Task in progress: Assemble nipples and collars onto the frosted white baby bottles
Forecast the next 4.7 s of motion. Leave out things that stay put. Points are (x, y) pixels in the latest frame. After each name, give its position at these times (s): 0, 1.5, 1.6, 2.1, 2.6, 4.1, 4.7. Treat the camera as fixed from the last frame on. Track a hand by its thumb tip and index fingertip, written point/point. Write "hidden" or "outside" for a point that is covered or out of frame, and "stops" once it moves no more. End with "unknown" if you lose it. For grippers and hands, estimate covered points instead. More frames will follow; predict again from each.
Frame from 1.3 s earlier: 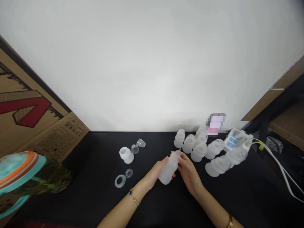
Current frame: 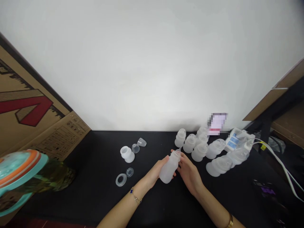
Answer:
left hand: (168, 155)/(176, 163) (168, 156)/(176, 165) (168, 155)/(175, 165) (169, 156)/(176, 164) (169, 156)/(177, 167) (171, 157)/(178, 168) (171, 157)/(178, 170)

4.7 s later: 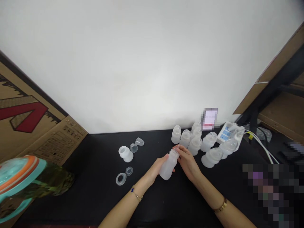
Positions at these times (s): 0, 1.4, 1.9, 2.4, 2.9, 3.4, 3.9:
left hand: (168, 153)/(175, 164) (168, 153)/(176, 164) (169, 153)/(176, 164) (169, 154)/(176, 164) (170, 154)/(176, 164) (171, 157)/(171, 166) (172, 158)/(171, 166)

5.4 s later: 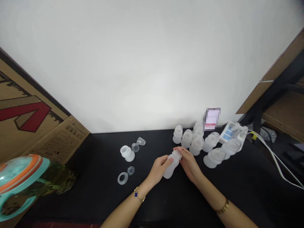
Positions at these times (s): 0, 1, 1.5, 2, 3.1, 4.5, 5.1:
left hand: (173, 157)/(174, 165) (171, 155)/(179, 168) (174, 159)/(177, 165) (177, 164)/(174, 161) (168, 152)/(176, 161) (171, 155)/(175, 162) (172, 156)/(174, 167)
right hand: (179, 148)/(176, 149) (178, 149)/(171, 153) (178, 148)/(171, 153) (178, 149)/(172, 152) (180, 146)/(173, 147) (179, 148)/(179, 153) (179, 148)/(182, 156)

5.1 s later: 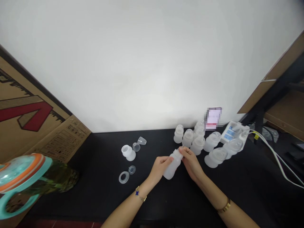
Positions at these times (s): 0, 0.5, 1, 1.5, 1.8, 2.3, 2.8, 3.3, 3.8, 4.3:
frosted white baby bottle: (172, 166) (172, 166) (173, 166) (173, 165) (172, 162) (167, 158) (169, 157) stops
clear nipple with collar: (178, 153) (178, 154) (178, 154) (178, 153) (175, 149) (168, 142) stops
clear dome bottle cap: (142, 141) (142, 141) (142, 141) (142, 141) (142, 141) (142, 141) (142, 141) (142, 141) (143, 141) (151, 144)
left hand: (173, 156)/(175, 166) (174, 158)/(171, 169) (175, 159)/(169, 169) (175, 159)/(171, 169) (170, 154)/(173, 161) (163, 149)/(171, 154) (164, 150)/(167, 145) (155, 146)/(155, 138) (146, 146)/(145, 137) (149, 149)/(154, 141)
right hand: (180, 148)/(183, 155) (180, 148)/(183, 156) (180, 148)/(183, 156) (179, 148)/(183, 156) (180, 147)/(177, 148) (172, 155)/(170, 149) (173, 154)/(170, 146) (174, 152)/(171, 145) stops

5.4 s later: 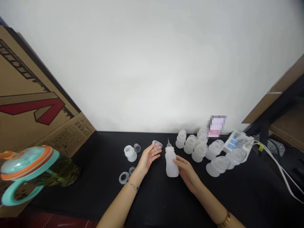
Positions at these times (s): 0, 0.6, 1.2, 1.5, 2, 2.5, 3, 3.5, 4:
clear nipple with collar: (169, 147) (163, 154) (163, 154) (164, 152) stops
clear dome bottle cap: (157, 145) (155, 144) (158, 145) (159, 146) (161, 148) (161, 149) (162, 148) stops
left hand: (154, 144)/(159, 145) (153, 143)/(157, 143) (155, 144)/(159, 143) (157, 145)/(160, 145) (159, 146)/(162, 145) (160, 148)/(164, 146) (162, 149)/(164, 147) (162, 149)/(161, 141) (165, 159)/(164, 142)

